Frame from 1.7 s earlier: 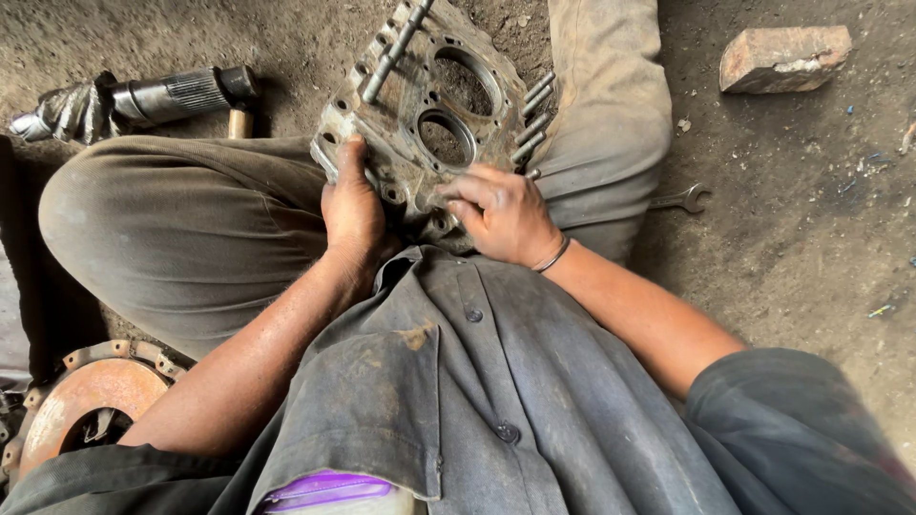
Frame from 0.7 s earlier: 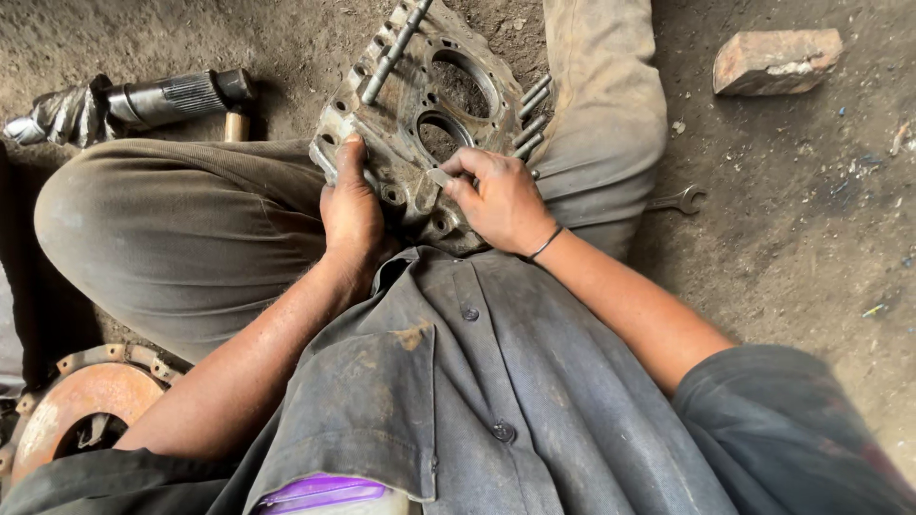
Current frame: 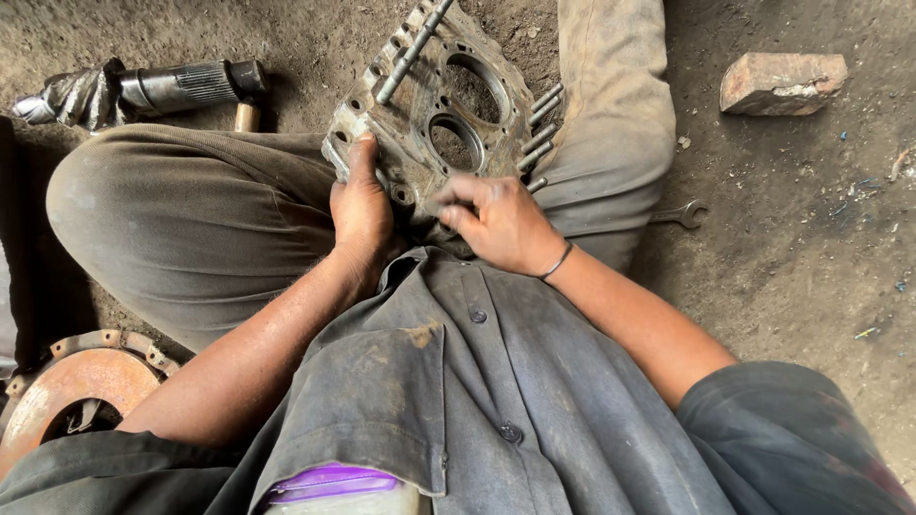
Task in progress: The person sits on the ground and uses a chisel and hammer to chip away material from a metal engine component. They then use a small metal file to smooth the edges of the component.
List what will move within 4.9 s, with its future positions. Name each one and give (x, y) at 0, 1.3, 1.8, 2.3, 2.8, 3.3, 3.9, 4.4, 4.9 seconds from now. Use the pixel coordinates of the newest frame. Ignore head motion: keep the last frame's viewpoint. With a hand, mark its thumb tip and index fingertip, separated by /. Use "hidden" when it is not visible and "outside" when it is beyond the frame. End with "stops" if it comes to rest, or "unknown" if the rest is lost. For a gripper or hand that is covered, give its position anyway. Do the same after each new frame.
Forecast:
thin metal file with yellow handle: (444, 209) (445, 199) (444, 192) (459, 191) (456, 197) (486, 206) (474, 197) (515, 237) (533, 249)
right hand: (441, 199)/(439, 191) (451, 194)/(450, 183) (449, 188)/(449, 178) (467, 187)/(467, 178) (460, 186)/(462, 189) (499, 204)/(499, 198) (474, 195)/(478, 194) (475, 195)/(480, 191) (481, 205)/(486, 202)

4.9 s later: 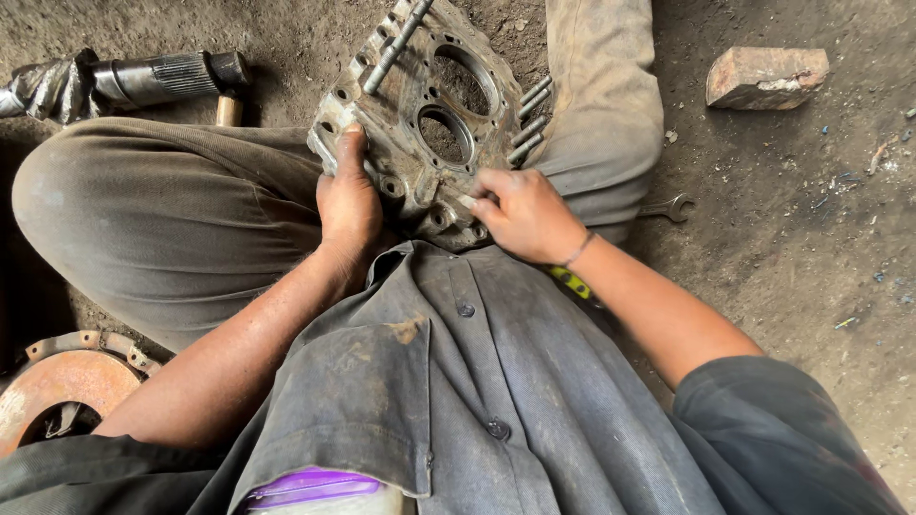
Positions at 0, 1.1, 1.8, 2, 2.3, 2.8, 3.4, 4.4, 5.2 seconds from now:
grey metal engine housing with two bores and studs: (426, 113) (423, 117) (423, 117) (421, 119) (421, 117) (422, 118) (419, 117) (403, 29) (432, 61)
thin metal file with yellow handle: (521, 243) (517, 251) (456, 201) (451, 202) (474, 205) (458, 199) (455, 192) (534, 242) (480, 164)
left hand: (353, 129)/(365, 150) (350, 128)/(364, 148) (347, 131)/(367, 153) (348, 131)/(361, 156) (346, 131)/(360, 158) (347, 129)/(365, 155) (345, 132)/(361, 151) outside outside
right hand: (469, 200)/(473, 196) (469, 199)/(469, 198) (459, 198)/(462, 198) (460, 202)/(463, 198) (476, 201)/(477, 197) (468, 200)/(469, 197) (463, 195)/(465, 190) (519, 205)/(508, 195) (494, 190)/(478, 153)

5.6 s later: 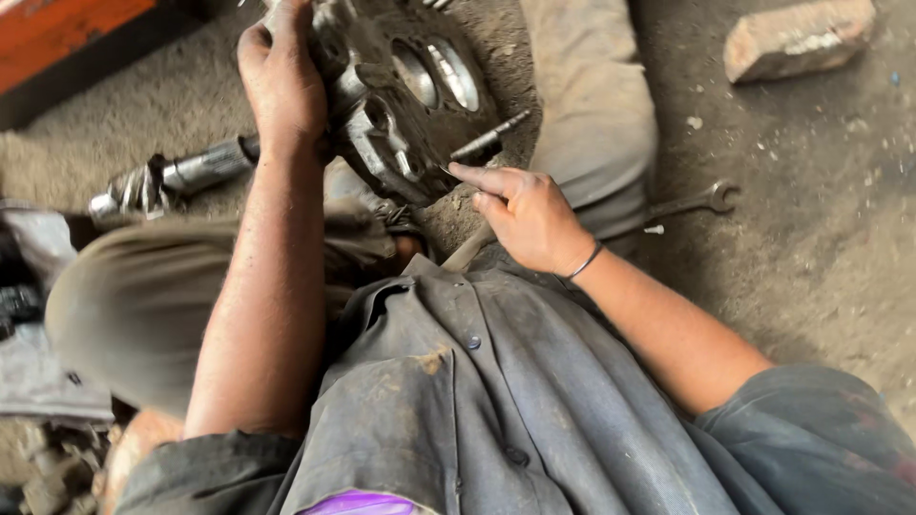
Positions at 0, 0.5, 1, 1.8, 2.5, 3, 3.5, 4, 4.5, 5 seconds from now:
grey metal engine housing with two bores and studs: (401, 89) (371, 92) (373, 101) (373, 99) (372, 88) (372, 85) (364, 83) (357, 76) stops
thin metal file with yellow handle: (455, 176) (431, 186) (427, 187) (410, 175) (393, 149) (387, 135) (374, 112) (365, 127) (391, 105) (358, 94)
left hand: outside/(304, 23) (260, 16)/(278, 26) (266, 19)/(279, 44) (261, 23)/(278, 41) (264, 25)/(262, 31) (270, 20)/(270, 29) (275, 11)/(269, 20) (272, 6)/(267, 18) (273, 7)/(266, 20) (268, 2)/(259, 17)
right hand: (478, 198)/(454, 167) (435, 196)/(416, 170) (432, 197)/(418, 176) (410, 182)/(397, 158) (393, 149)/(375, 124) (392, 143)/(377, 118) (388, 127)/(371, 109) (373, 134)/(349, 115) (401, 113)/(383, 98) (392, 105)/(363, 86)

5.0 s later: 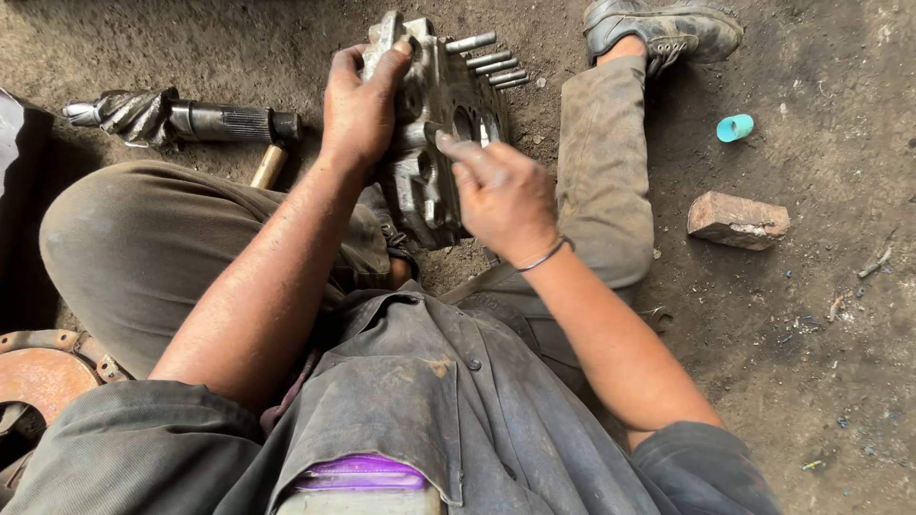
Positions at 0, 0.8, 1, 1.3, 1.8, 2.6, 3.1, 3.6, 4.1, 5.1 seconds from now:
grey metal engine housing with two bores and studs: (437, 126) (439, 132) (436, 130) (424, 134) (453, 153) (438, 149) (447, 153) (444, 149) (449, 153) (454, 151)
thin metal file with yellow handle: (447, 149) (448, 181) (457, 208) (471, 148) (600, 134) (540, 186) (571, 156) (463, 169) (457, 172) (512, 205)
left hand: (401, 46)/(373, 45) (394, 52)/(372, 54) (376, 38)/(369, 52) (401, 57)/(380, 53) (465, 76)/(432, 66) (430, 56)/(423, 62) (431, 61)/(427, 69) (432, 67)/(425, 70) (437, 73)/(428, 77) (441, 83)/(432, 79)
right hand: (470, 168)/(453, 144) (462, 190)/(452, 176) (467, 204)/(453, 189) (480, 163)/(471, 137) (531, 109)/(527, 109) (482, 148)/(486, 154) (486, 134)/(493, 143) (467, 172)/(468, 180) (462, 173)/(467, 189) (451, 174)/(460, 194)

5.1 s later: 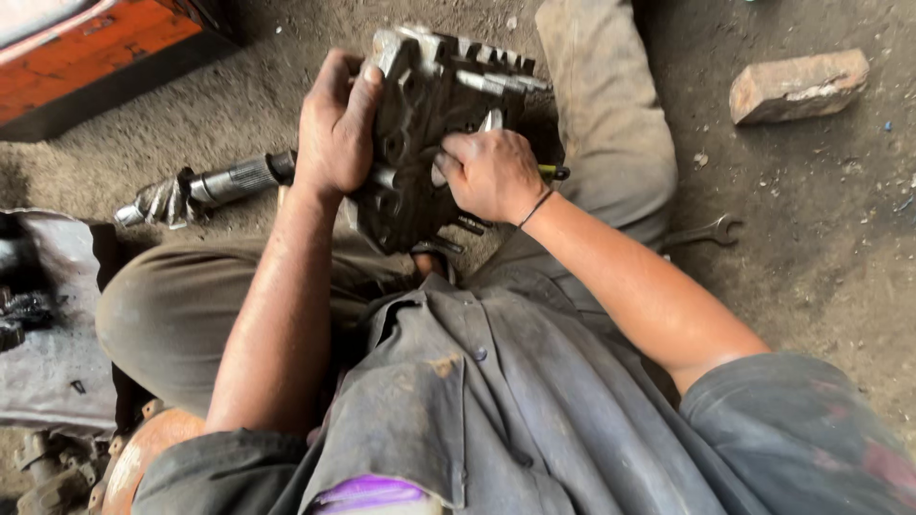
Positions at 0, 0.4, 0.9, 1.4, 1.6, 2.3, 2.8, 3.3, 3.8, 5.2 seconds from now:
thin metal file with yellow handle: (501, 164) (473, 173) (478, 176) (471, 179) (477, 170) (487, 169) (433, 108) (425, 93) (422, 108) (426, 113)
left hand: (374, 69)/(371, 68) (369, 70)/(369, 76) (365, 71)/(367, 81) (362, 73)/(365, 82) (358, 71)/(363, 84) (360, 72)/(364, 83) (364, 75)/(367, 85) (359, 74)/(362, 87) stops
right hand: (427, 155)/(446, 171) (424, 157)/(443, 168) (430, 151)/(450, 173) (432, 152)/(440, 166) (428, 150)/(443, 167) (434, 156)/(446, 161) (433, 131)/(446, 151) (426, 109)/(438, 136) (420, 116)/(436, 144) (420, 122)/(435, 145)

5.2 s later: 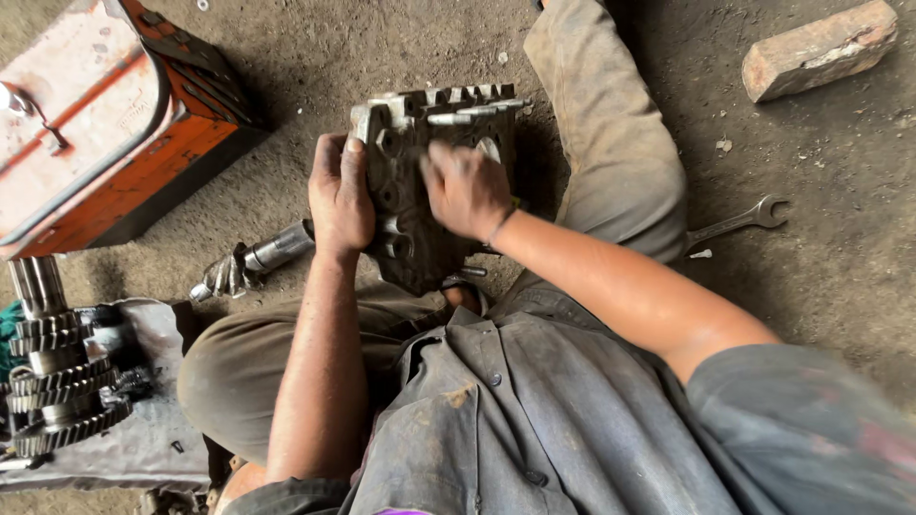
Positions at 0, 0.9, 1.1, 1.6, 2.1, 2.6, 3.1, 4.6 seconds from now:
thin metal file with yellow handle: (426, 157) (469, 191) (424, 150) (419, 142) (421, 133) (428, 145) (426, 144) (557, 208)
left hand: (352, 140)/(360, 145) (350, 140)/(359, 147) (351, 139)/(360, 146) (350, 140)/(358, 145) (352, 139)/(358, 147) (358, 135)/(364, 143) (361, 133)/(366, 142) (382, 124)/(370, 127)
right hand: (422, 167)/(440, 184) (417, 172)/(433, 185) (420, 159)/(437, 174) (418, 161)/(439, 179) (425, 144)/(442, 164) (429, 136)/(447, 163) (430, 135)/(445, 166) (501, 210)/(511, 204)

